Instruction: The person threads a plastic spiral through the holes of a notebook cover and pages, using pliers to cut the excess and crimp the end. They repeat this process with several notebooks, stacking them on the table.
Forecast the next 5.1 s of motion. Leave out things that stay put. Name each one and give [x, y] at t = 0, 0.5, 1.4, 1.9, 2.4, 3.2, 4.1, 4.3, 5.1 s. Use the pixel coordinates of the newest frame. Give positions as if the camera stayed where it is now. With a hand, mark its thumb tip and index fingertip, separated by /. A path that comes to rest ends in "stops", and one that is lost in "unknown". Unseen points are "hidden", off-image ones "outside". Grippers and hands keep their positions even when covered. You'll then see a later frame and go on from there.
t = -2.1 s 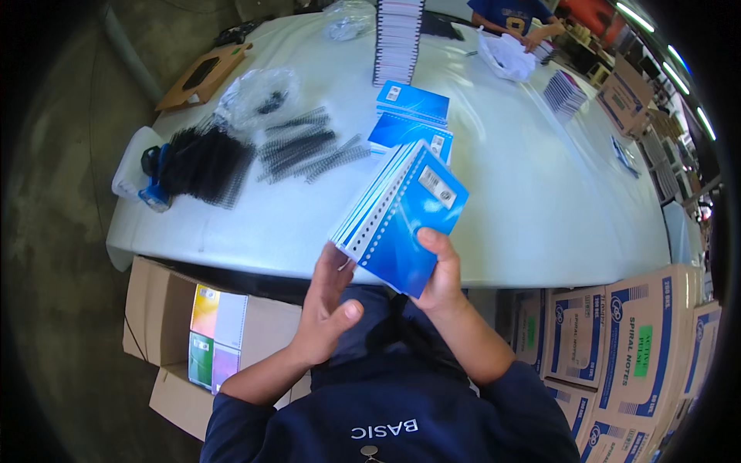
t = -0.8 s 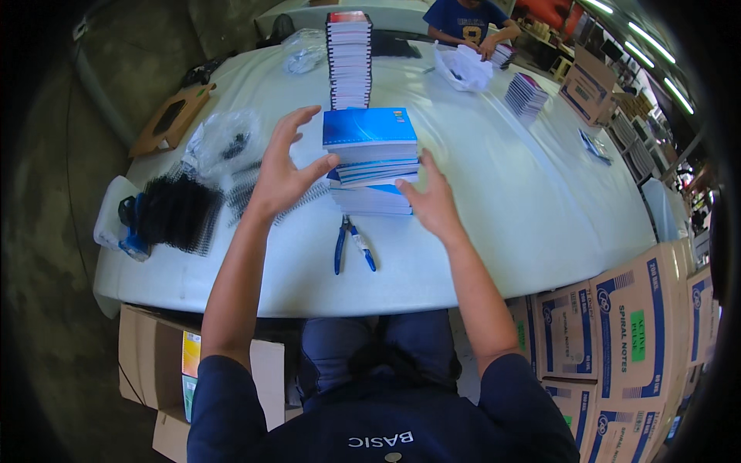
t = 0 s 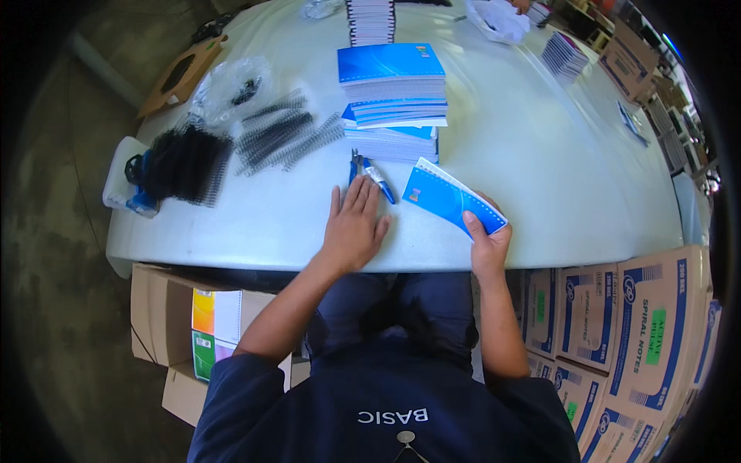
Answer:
blue-handled pliers: [367, 174] [313, 157] [335, 107] stops
blue notebook: [452, 199] [405, 218] [411, 212] [409, 207] [413, 214] [403, 230] [374, 260] [369, 268] [370, 248]
black plastic spiral: hidden hidden hidden [306, 146] [368, 225] [344, 207] [289, 240] [301, 234] [329, 219]
left hand: [385, 220]/[374, 186] [293, 170]/[290, 156] [322, 154]/[320, 141] [317, 141]/[324, 144] [382, 228]/[373, 195] [354, 218]/[356, 204] [367, 282]/[327, 213] [356, 318]/[339, 261] [380, 328]/[376, 263]
right hand: [466, 214]/[464, 198] [418, 230]/[410, 214] [422, 222]/[416, 206] [420, 219]/[414, 201] [421, 221]/[415, 202] [409, 234]/[399, 216] [384, 265]/[369, 248] [378, 269]/[361, 249] [378, 259]/[367, 232]

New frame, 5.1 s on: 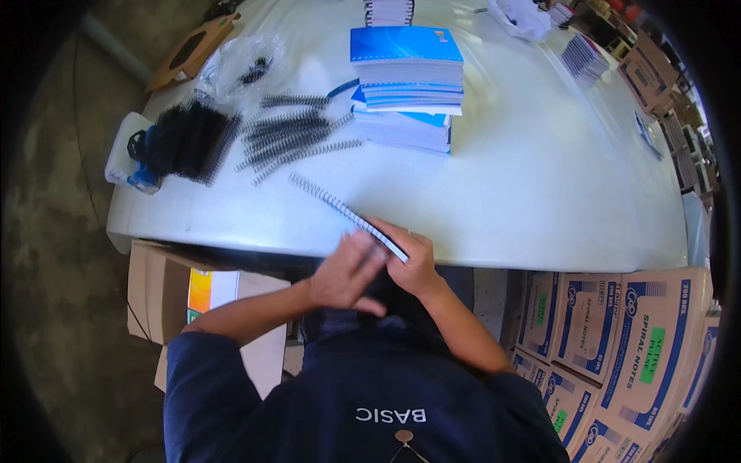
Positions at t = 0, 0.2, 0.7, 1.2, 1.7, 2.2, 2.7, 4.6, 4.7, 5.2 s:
blue notebook: [373, 235] [376, 261] [332, 209] [317, 203] [455, 197] [474, 201] stops
blue notebook: hidden hidden hidden [410, 44] [413, 38] [411, 202] [403, 206] [381, 239] [388, 242] [394, 245]
black plastic spiral: [332, 201] [313, 213] [342, 204] [343, 205] [439, 214] [465, 221] stops
black plastic spiral: hidden hidden hidden hidden hidden [333, 144] [330, 144] [328, 197] [325, 202] [347, 208]
left hand: [377, 318]/[379, 251] [387, 307]/[382, 237] [400, 264]/[404, 225] [398, 236]/[400, 226] [405, 63]/[407, 34] [337, 151]/[333, 135] [328, 144]/[345, 151] [361, 293]/[349, 230] [359, 274]/[336, 211] [372, 301]/[367, 229]
right hand: [380, 247]/[371, 218] [367, 257]/[361, 225] [372, 238]/[369, 216] [373, 227]/[376, 215] [490, 238]/[473, 205] [427, 221]/[426, 202] [414, 218]/[409, 198] [391, 245]/[381, 226] [388, 246]/[377, 228] [391, 249]/[388, 218]

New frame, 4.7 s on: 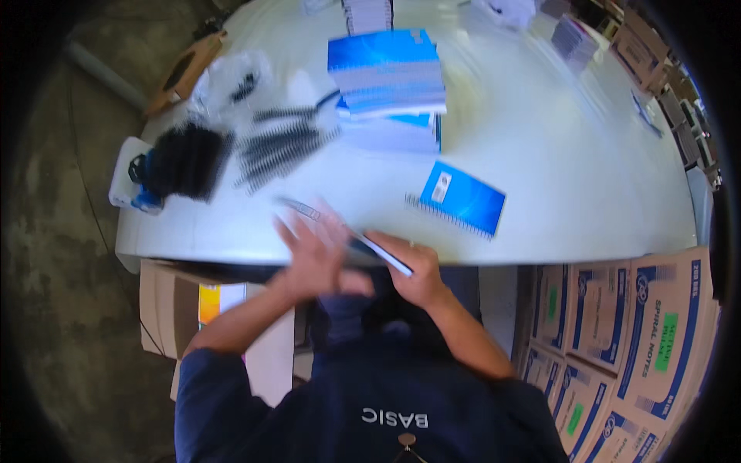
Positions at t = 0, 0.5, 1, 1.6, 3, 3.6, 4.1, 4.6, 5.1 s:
blue notebook: [376, 248] [382, 250] [380, 257] [354, 221] [489, 183] [497, 183] stops
blue notebook: [383, 50] [383, 50] [383, 50] [383, 50] [383, 50] [383, 50] [410, 87] [412, 214] [418, 196]
black plastic spiral: [313, 214] [332, 217] [323, 218] [346, 211] [498, 165] [505, 164] stops
black plastic spiral: hidden hidden hidden hidden hidden hidden hidden [294, 148] [340, 154]
left hand: [356, 281]/[325, 221] [370, 307]/[357, 236] [389, 301]/[384, 250] [394, 251]/[403, 234] [463, 213]/[462, 174] [465, 202]/[466, 184] [380, 136]/[374, 127] [314, 148]/[305, 140] [341, 154]/[342, 156]
right hand: [379, 251]/[365, 235] [382, 254]/[374, 224] [369, 256]/[374, 206] [377, 239]/[399, 186] [494, 226]/[513, 211] [504, 222]/[523, 211] [441, 218]/[468, 189] [422, 217]/[417, 192] [427, 207]/[422, 183]

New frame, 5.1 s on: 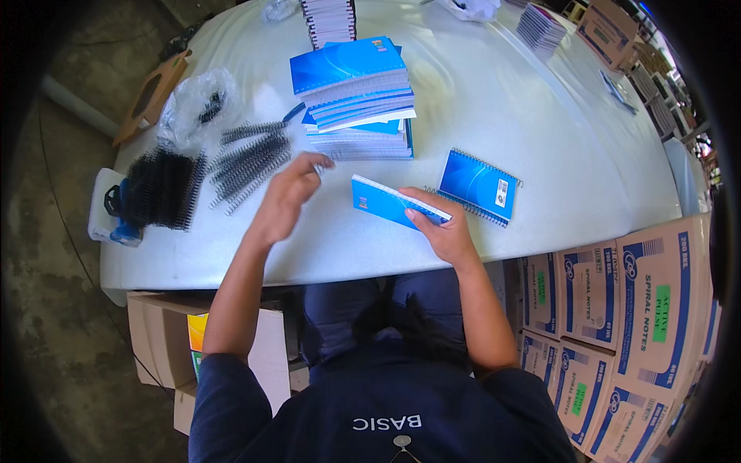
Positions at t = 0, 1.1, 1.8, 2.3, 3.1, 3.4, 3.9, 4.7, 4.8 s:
blue notebook: [397, 204] [388, 213] [373, 250] [368, 260] [361, 266] [335, 229] [356, 237] [483, 182] [480, 184]
black plastic spiral: [315, 169] [316, 194] [303, 213] [305, 229] [301, 228] [333, 217] [330, 233] [477, 203] [472, 205]
left hand: [316, 168]/[317, 170] [340, 204]/[344, 186] [337, 287]/[304, 227] [362, 333]/[345, 268] [386, 297]/[363, 235] [395, 267]/[394, 223] [373, 245]/[379, 229] [451, 197]/[458, 169] [448, 202]/[452, 169]
right hand: [407, 214]/[400, 190] [399, 221]/[390, 201] [372, 259]/[362, 238] [374, 269]/[358, 249] [359, 266]/[346, 241] [367, 258]/[363, 235] [361, 244]/[357, 233] [512, 213]/[508, 189] [508, 222]/[512, 196]

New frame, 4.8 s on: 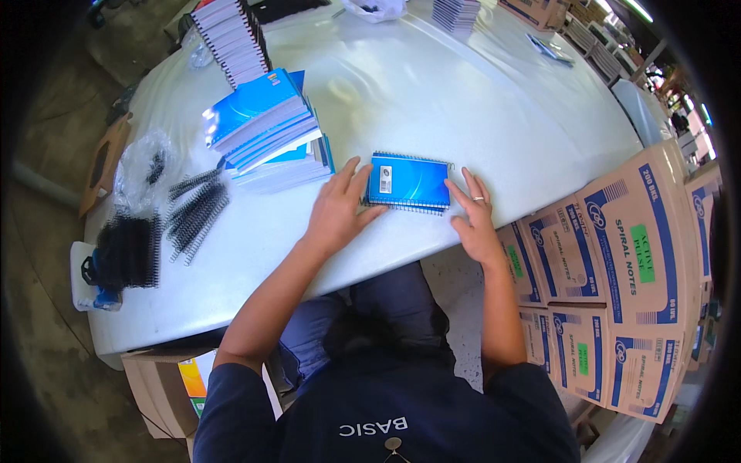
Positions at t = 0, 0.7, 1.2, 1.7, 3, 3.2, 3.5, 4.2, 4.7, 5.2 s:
blue notebook: [250, 105] [261, 110] [331, 227] [325, 224] [308, 286] [311, 285] [304, 284] [270, 282] [306, 259] [299, 268]
black plastic spiral: hidden hidden [202, 223] [251, 234] [241, 278] [242, 268] [242, 266] [252, 265] [260, 264] [268, 266]
left hand: [380, 207]/[376, 175] [242, 158]/[238, 145] [217, 215]/[211, 214] [266, 225]/[267, 236] [297, 297]/[236, 255] [314, 322]/[262, 276] [316, 334]/[274, 291] [298, 297]/[252, 250] [324, 271]/[305, 221] [322, 269]/[322, 247]
right hand: [447, 210]/[446, 184] [368, 232]/[386, 186] [340, 235]/[331, 212] [333, 231]/[324, 213] [317, 286]/[296, 275] [319, 286]/[296, 270] [314, 290]/[288, 271] [291, 296]/[272, 276] [307, 266]/[296, 250] [307, 269]/[294, 258]

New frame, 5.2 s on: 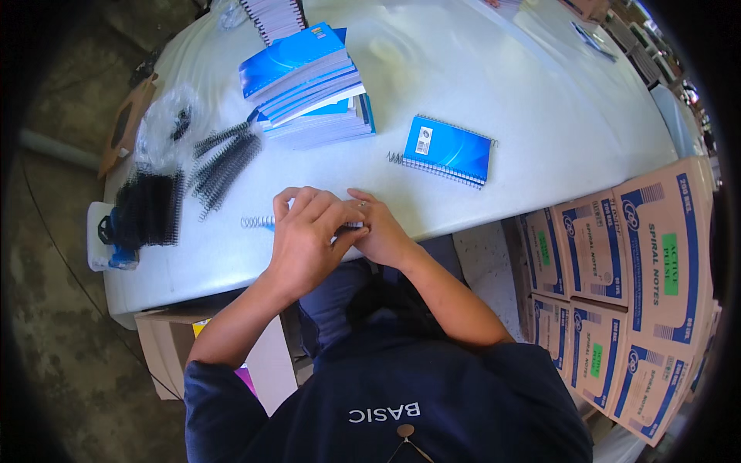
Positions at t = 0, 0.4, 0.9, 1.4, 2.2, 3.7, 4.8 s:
blue notebook: [330, 229] [321, 220] [336, 218] [457, 147] [445, 143] stops
blue notebook: [292, 58] [292, 58] [292, 58] [292, 58] [378, 170] [366, 190] [339, 245]
black plastic spiral: [299, 223] [305, 213] [305, 217] [464, 123] [452, 120] stops
black plastic spiral: hidden hidden hidden hidden hidden [292, 181] [260, 216]
left hand: [357, 231]/[360, 208] [360, 228]/[361, 206] [353, 218]/[346, 188] [455, 184]/[448, 140] [291, 168]/[290, 157] [299, 170]/[293, 180] [340, 288]/[295, 230]
right hand: [339, 231]/[326, 218] [335, 227]/[326, 216] [340, 217]/[336, 206] [513, 166]/[514, 155] [383, 193]/[379, 167] [379, 197]/[365, 179] [355, 251]/[334, 234]

